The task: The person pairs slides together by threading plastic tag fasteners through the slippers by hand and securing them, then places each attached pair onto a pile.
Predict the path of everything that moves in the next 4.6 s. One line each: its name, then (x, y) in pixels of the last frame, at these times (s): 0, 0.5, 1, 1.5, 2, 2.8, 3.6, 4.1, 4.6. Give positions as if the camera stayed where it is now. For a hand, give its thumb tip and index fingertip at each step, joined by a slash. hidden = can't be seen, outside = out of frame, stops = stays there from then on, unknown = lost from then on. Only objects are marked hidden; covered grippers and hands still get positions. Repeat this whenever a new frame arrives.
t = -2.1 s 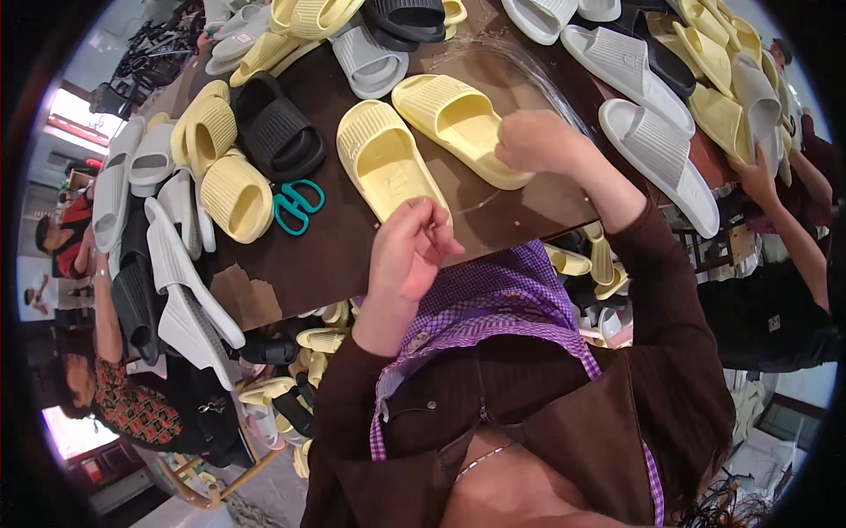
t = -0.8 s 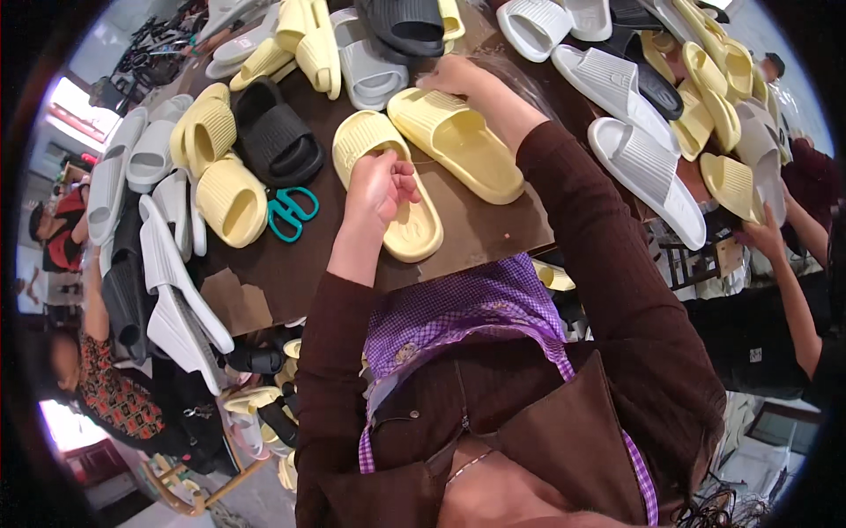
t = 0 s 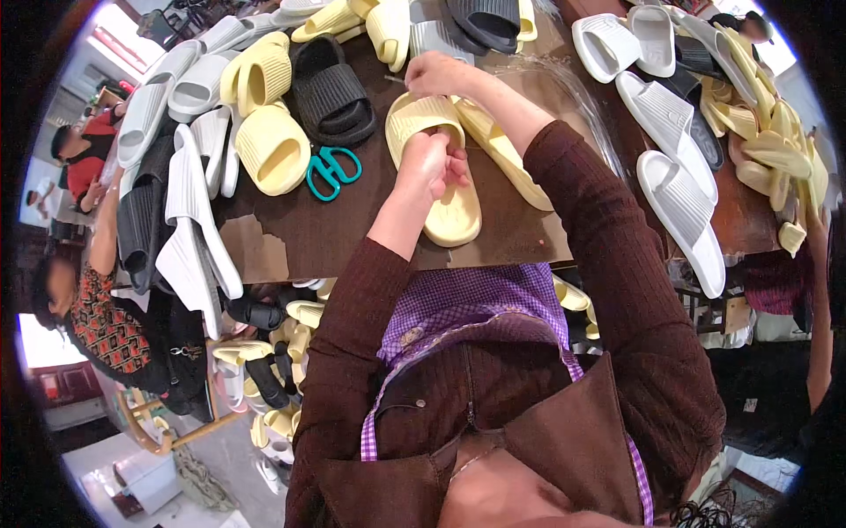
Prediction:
yellow ribbed slide: (434, 169) (457, 184) (457, 184) (457, 184) (457, 184) (457, 184) (484, 194) (738, 121) (739, 171)
yellow ribbed slide: (502, 149) (502, 149) (502, 149) (502, 149) (502, 149) (502, 149) (538, 142) (764, 118) (763, 155)
clear plastic tag fastener: (397, 81) (436, 70) (443, 89) (434, 96) (434, 96) (435, 100) hidden hidden hidden
left hand: (446, 133)/(458, 144) (435, 84)/(432, 79) (431, 95)/(432, 95) (415, 96)/(423, 99) (421, 96)/(427, 99) (431, 101)/(432, 101) (401, 98)/(403, 92) (375, 100)/(375, 93) (394, 105)/(389, 97)
right hand: (413, 85)/(411, 84) (444, 76)/(440, 72) (461, 85)/(456, 81) (455, 100)/(451, 96) (453, 102)/(450, 98) (448, 99)/(446, 96) (474, 150)/(485, 143) (757, 120)/(758, 106) (764, 174)/(764, 165)

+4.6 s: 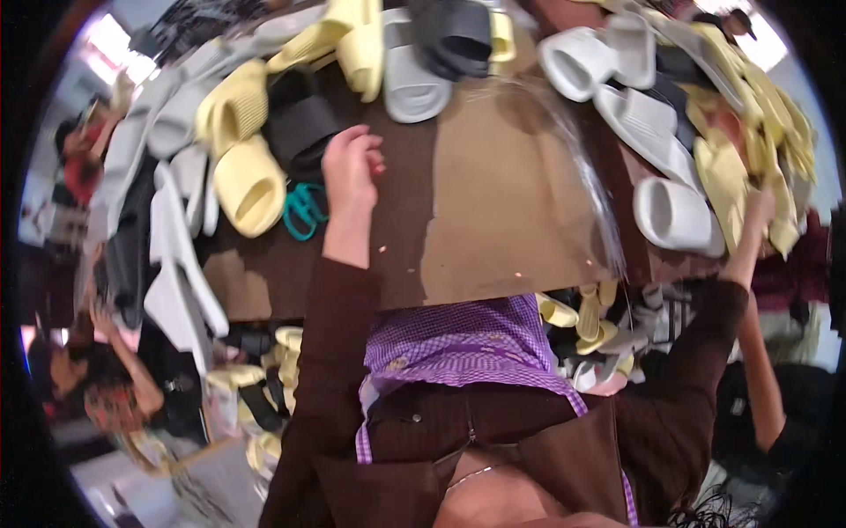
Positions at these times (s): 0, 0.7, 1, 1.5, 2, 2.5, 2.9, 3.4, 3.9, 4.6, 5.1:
yellow ribbed slide: (724, 178) (737, 198) (737, 198) (737, 198) hidden hidden hidden hidden hidden hidden hidden
yellow ribbed slide: (749, 158) (749, 182) (749, 182) hidden hidden hidden hidden hidden hidden hidden hidden
black ribbed slide: (455, 36) (458, 33) (456, 33) (421, 93) (401, 207) (390, 220) (359, 215) (349, 195) (384, 188) stops
black ribbed slide: (431, 24) (426, 2) outside (456, 36) (441, 159) (436, 169) (461, 153) (470, 155) (464, 203) stops
white ribbed slide: (677, 215) (677, 215) (677, 215) (677, 215) (677, 215) (677, 215) (677, 215) (677, 215) (678, 205) (680, 194) (668, 216)
left hand: (364, 140)/(360, 130) (450, 59)/(436, 70) (446, 53)/(435, 68) (371, 135)/(381, 109) (332, 233)/(328, 206) (322, 248)/(324, 241) (285, 243)/(287, 233) (289, 262)/(294, 248) (356, 264)/(365, 252) (353, 276)/(364, 275) (338, 239)/(323, 208)
right hand: (750, 178)/(751, 168) (456, 145)/(447, 144) (475, 124)/(465, 125) (547, 96)/(536, 91) (511, 100)/(502, 99) (500, 112)/(493, 105) (524, 109)/(515, 103) (548, 150)/(537, 136) (737, 129)/(739, 139) (718, 201)/(716, 202) (701, 226)/(702, 221)

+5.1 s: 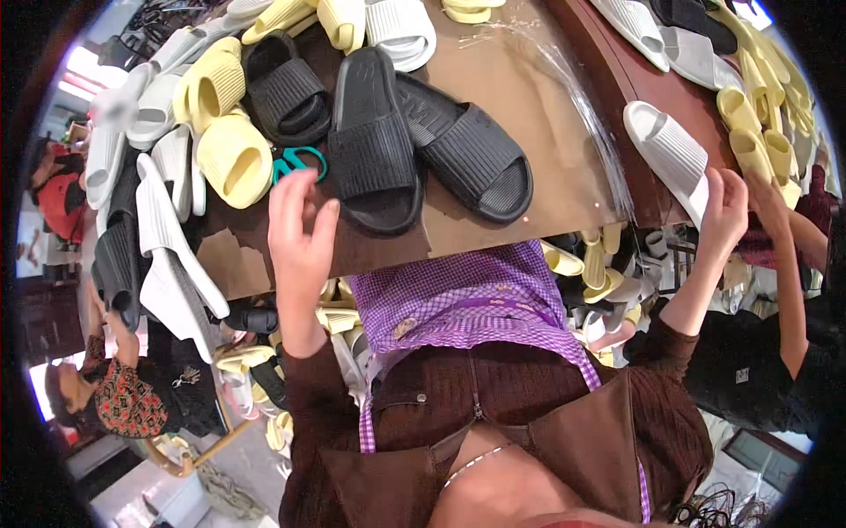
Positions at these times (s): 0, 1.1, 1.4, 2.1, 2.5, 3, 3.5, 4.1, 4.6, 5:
black ribbed slide: (374, 143) (460, 150) (380, 164) stops
black ribbed slide: (460, 148) (437, 214) (457, 177) (456, 161) stops
clear plastic tag fastener: hidden hidden hidden (523, 38) (526, 68) (343, 51) (389, 141) (412, 248) (410, 270) (418, 221)
left hand: (330, 199)/(310, 169) (443, 164)/(451, 155) (396, 136)/(413, 123) (506, 99)/(502, 82) (513, 61)/(508, 57) (321, 54)/(315, 55) (350, 177)/(346, 175) (364, 247)/(361, 243) (367, 266)/(362, 263) (381, 236)/(376, 232)
right hand: (707, 169)/(707, 165) (478, 126)/(467, 110) (545, 64)/(543, 60) (542, 63)/(543, 57) (535, 75)/(535, 71) (551, 76)/(552, 72) (438, 130)/(430, 110) (477, 260)/(467, 246) (475, 282)/(466, 271) (472, 216)/(467, 208)

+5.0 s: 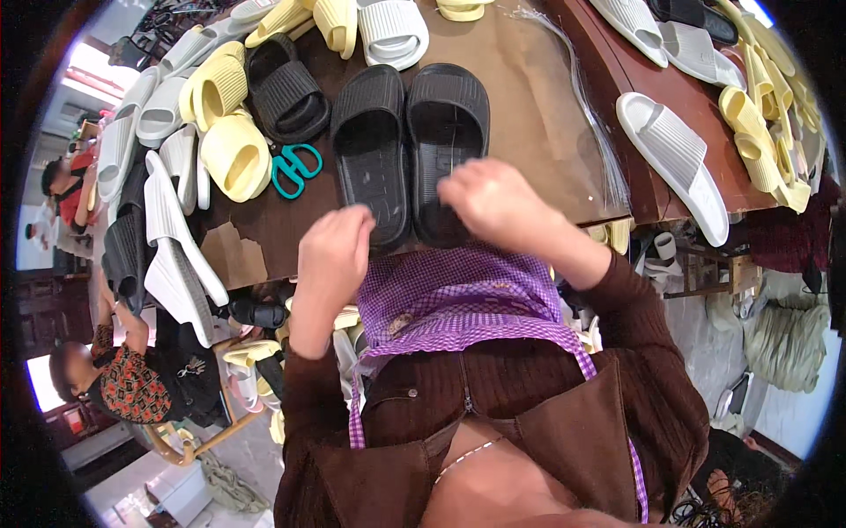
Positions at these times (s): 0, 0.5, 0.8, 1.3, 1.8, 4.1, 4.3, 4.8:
clear plastic tag fastener: (407, 211) (429, 134) (426, 134) (414, 130) (397, 60) (407, 63) stops
left hand: (371, 225)/(366, 222) (387, 136)/(381, 133) (386, 129)/(382, 127) (390, 128)/(386, 124) (390, 73)/(387, 64) (401, 66)/(405, 64) stops
right hand: (462, 208)/(456, 200) (491, 64)/(507, 69) (458, 56)/(468, 62) (392, 66)/(382, 63) (419, 51)/(415, 50) (421, 67)/(419, 63) stops

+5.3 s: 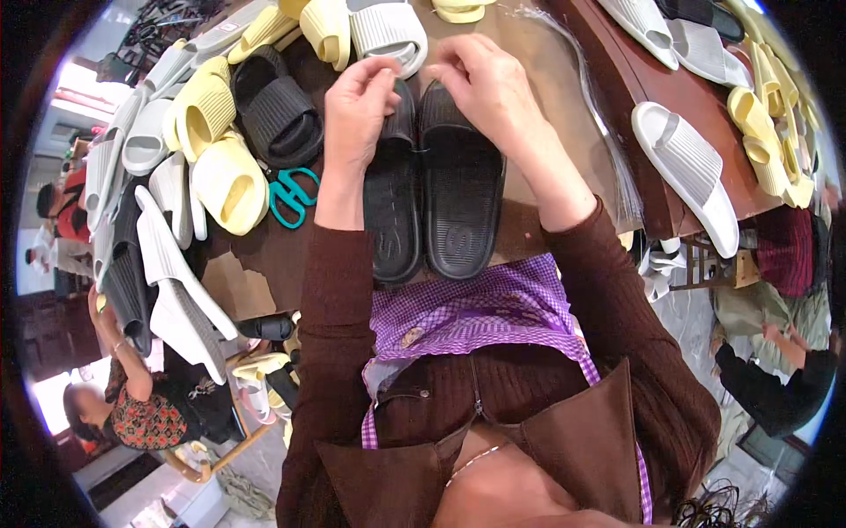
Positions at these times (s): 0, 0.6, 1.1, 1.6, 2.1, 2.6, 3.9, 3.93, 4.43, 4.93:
black ribbed slide: (391, 185) (390, 156) (699, 64) (711, 116) (701, 112) (701, 112) (701, 112) (701, 112) hidden hidden
black ribbed slide: (461, 181) (475, 138) (703, 19) (728, 72) (731, 86) (731, 86) (731, 86) (731, 86) hidden hidden
teal-handled scissors: (291, 194) (291, 194) (291, 194) (291, 194) (291, 194) (289, 193) (467, 156) (468, 157) hidden hidden
left hand: (393, 75)/(400, 68) (315, 81)/(316, 72) (339, 82)/(337, 72) (232, 191)/(210, 191) (238, 206)/(237, 205) (250, 233)/(243, 229) (458, 183)/(462, 189) (461, 185)/(463, 191) unknown
right hand: (432, 77)/(435, 70) (416, 120)/(436, 119) (724, 27)/(722, 4) (740, 71)/(740, 52) (430, 155)/(418, 142) (329, 223)/(304, 206) (461, 195)/(465, 180) (466, 194)/(470, 179) (543, 223)/(544, 213) (722, 446)/(720, 448)

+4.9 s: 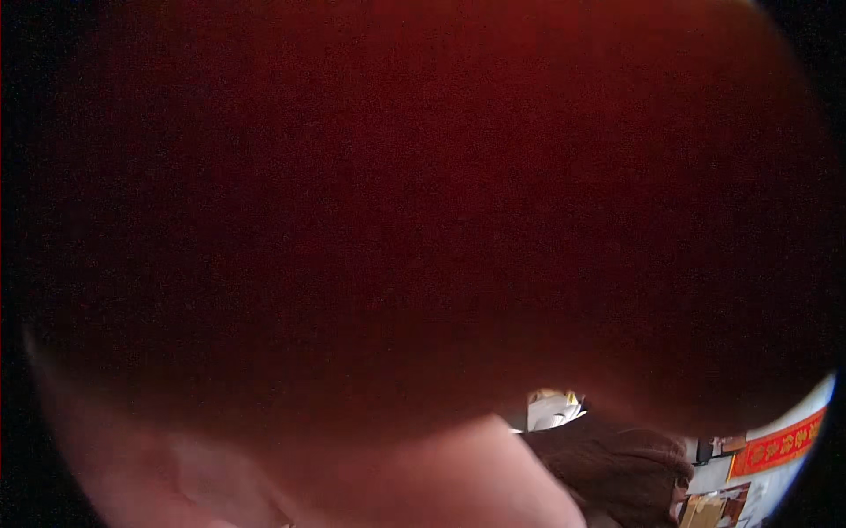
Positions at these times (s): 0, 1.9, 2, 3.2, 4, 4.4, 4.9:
yellow ribbed slide: (126, 496) (126, 496) (126, 496) (126, 496) (126, 496) (122, 479) (144, 482)
left hand: (247, 468)/(109, 220) (565, 341)/(588, 107) (546, 318)/(572, 85) (568, 374)/(564, 123) outside (146, 502)/(147, 501) (178, 506)/(163, 505)
right hand: (642, 286)/(644, 288) (645, 267)/(638, 269) (653, 270)/(645, 272) (585, 227)/(586, 228) (520, 283)/(514, 282) (316, 397)/(302, 399) (192, 481)/(170, 467)

